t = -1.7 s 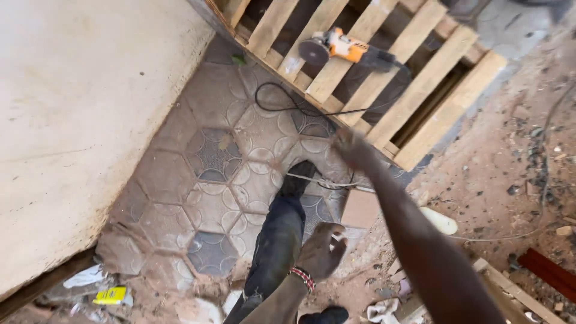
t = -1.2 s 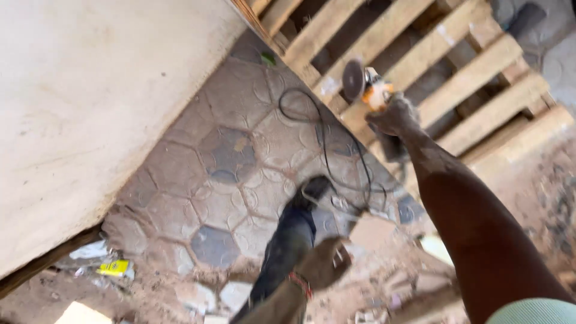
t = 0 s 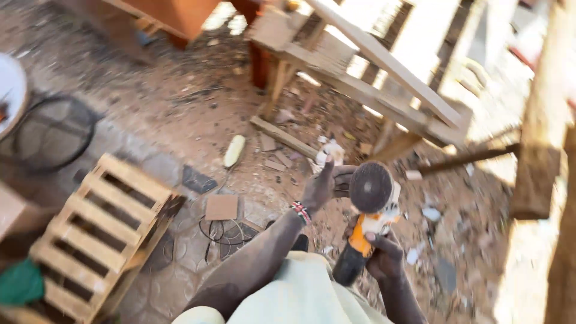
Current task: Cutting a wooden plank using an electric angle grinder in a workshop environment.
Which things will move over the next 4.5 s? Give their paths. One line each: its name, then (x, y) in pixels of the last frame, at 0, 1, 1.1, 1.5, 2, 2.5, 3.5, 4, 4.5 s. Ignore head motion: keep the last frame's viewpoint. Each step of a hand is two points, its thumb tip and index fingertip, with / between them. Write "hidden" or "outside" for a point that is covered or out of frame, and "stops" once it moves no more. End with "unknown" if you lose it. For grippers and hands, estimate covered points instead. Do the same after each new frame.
orange and black angle grinder: (367, 225) (448, 192) (459, 192) (507, 192) (521, 178) (547, 160) (521, 162) (523, 170) (509, 176)
black power cord: (227, 234) hidden hidden hidden (282, 214) (339, 233) hidden hidden hidden
left hand: (328, 158)/(363, 171) (411, 224)/(398, 220) (421, 223)/(408, 218) (468, 216)/(454, 210) (467, 215)/(449, 203) (294, 207)/(288, 210) unknown
right hand: (368, 237)/(356, 221) (441, 192)/(419, 193) (451, 192)/(427, 193) (495, 191)/(471, 190) (517, 177)/(495, 179) (545, 147)/(534, 150) (531, 157)/(504, 159) (537, 163)/(514, 161) (520, 167)/(499, 168)

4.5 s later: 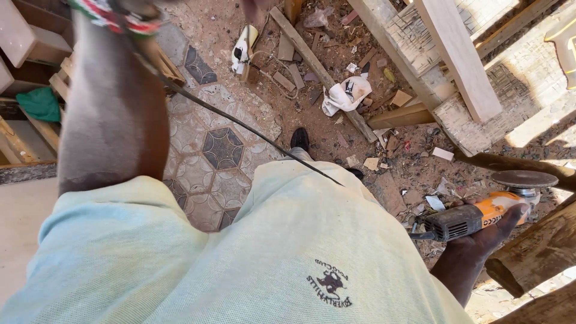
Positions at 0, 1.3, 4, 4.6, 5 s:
orange and black angle grinder: (486, 212) (478, 194) hidden hidden hidden
right hand: (522, 208)/(502, 194) (505, 184)/(487, 178) unknown

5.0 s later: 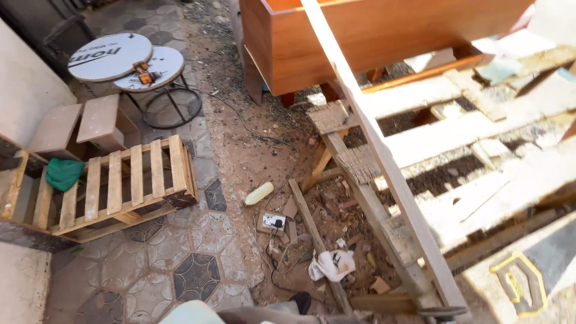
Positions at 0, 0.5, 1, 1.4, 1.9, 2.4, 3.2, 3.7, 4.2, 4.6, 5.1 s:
long pale wooden plank: (371, 131) (371, 131) (428, 175) (406, 188) (435, 231) (545, 295) (453, 244) (498, 270) (468, 303) outside (512, 296)
left hand: outside/(386, 312) outside (426, 280)/(441, 257) (409, 245)/(414, 233) outside/(423, 294) outside (505, 322)/(456, 310) outside (459, 322)/(490, 310) outside/(528, 314) outside

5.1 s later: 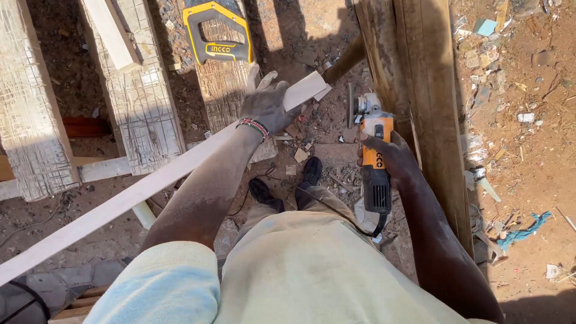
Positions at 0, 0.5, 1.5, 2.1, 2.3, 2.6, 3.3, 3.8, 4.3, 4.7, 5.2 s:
orange and black angle grinder: (375, 155) (380, 158) (381, 142) (394, 133) (394, 133) (395, 137) (389, 150) (383, 142) stops
long pale wooden plank: (162, 178) (168, 160) (169, 162) (161, 170) (159, 171) (156, 170) stops
black power cord: (373, 232) (376, 218) (422, 217) (395, 210) (394, 212) (392, 217) (436, 246) (395, 223) (400, 218) (443, 228) (438, 229)
left hand: (303, 109)/(285, 93) (300, 129)/(288, 114) (302, 132)/(292, 119) stops
right hand: (357, 136)/(367, 133) (365, 145)/(365, 145) (364, 139)/(363, 140) (371, 125)/(378, 129) (369, 123)/(379, 127) (369, 126)/(378, 128) (366, 136)/(377, 139) (360, 126)/(368, 129) stops

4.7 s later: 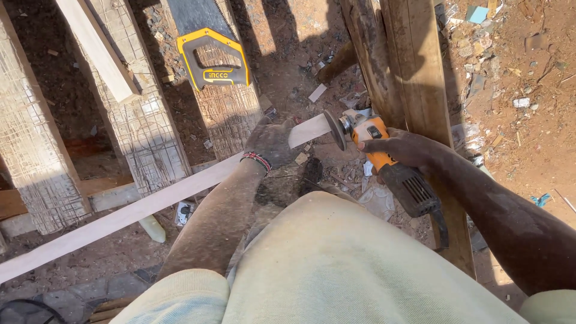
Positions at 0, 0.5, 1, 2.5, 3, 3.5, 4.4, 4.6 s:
orange and black angle grinder: (383, 157) (380, 156) (377, 152) (372, 154) (385, 185) (381, 185) (374, 167) (373, 163)
long pale wooden plank: (160, 200) (159, 200) (157, 202) (153, 201) (155, 203) (180, 191) (172, 193) (173, 191)
black power cord: (443, 238) (439, 239) (433, 234) (391, 226) (442, 261) (421, 256) (425, 244) (424, 240)
left hand: (303, 148)/(293, 132) (302, 148)/(292, 133) (300, 148)/(289, 133) (299, 148)/(289, 130) (297, 148)/(287, 132) (297, 152)/(282, 134) (298, 153)/(285, 136) (299, 152)/(286, 136)
right hand: (360, 145)/(370, 145) (359, 144)/(368, 144) (355, 140)/(365, 141) (355, 142)/(364, 139) (362, 171)/(371, 166) (368, 167)/(372, 161) (358, 151)/(359, 141) (355, 144)/(356, 137)

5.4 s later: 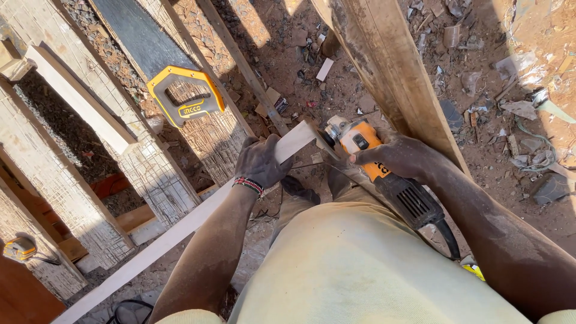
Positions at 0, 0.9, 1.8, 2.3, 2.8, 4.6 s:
orange and black angle grinder: (378, 167) (381, 176) (392, 201) (393, 194) (283, 136) hidden
long pale wooden plank: (183, 228) (183, 228) (176, 240) (167, 248) (152, 251) outside
black power cord: (450, 248) (452, 252) (429, 270) (350, 201) (294, 224) hidden
left hand: (293, 161)/(279, 146) (293, 160)/(279, 145) (290, 157)/(278, 141) (297, 153)/(279, 136) (298, 132)/(294, 125) outside
right hand: (356, 158)/(361, 146) (360, 167)/(368, 154) (386, 191)/(376, 178) (390, 197)/(381, 176) (280, 139)/(270, 135) unknown

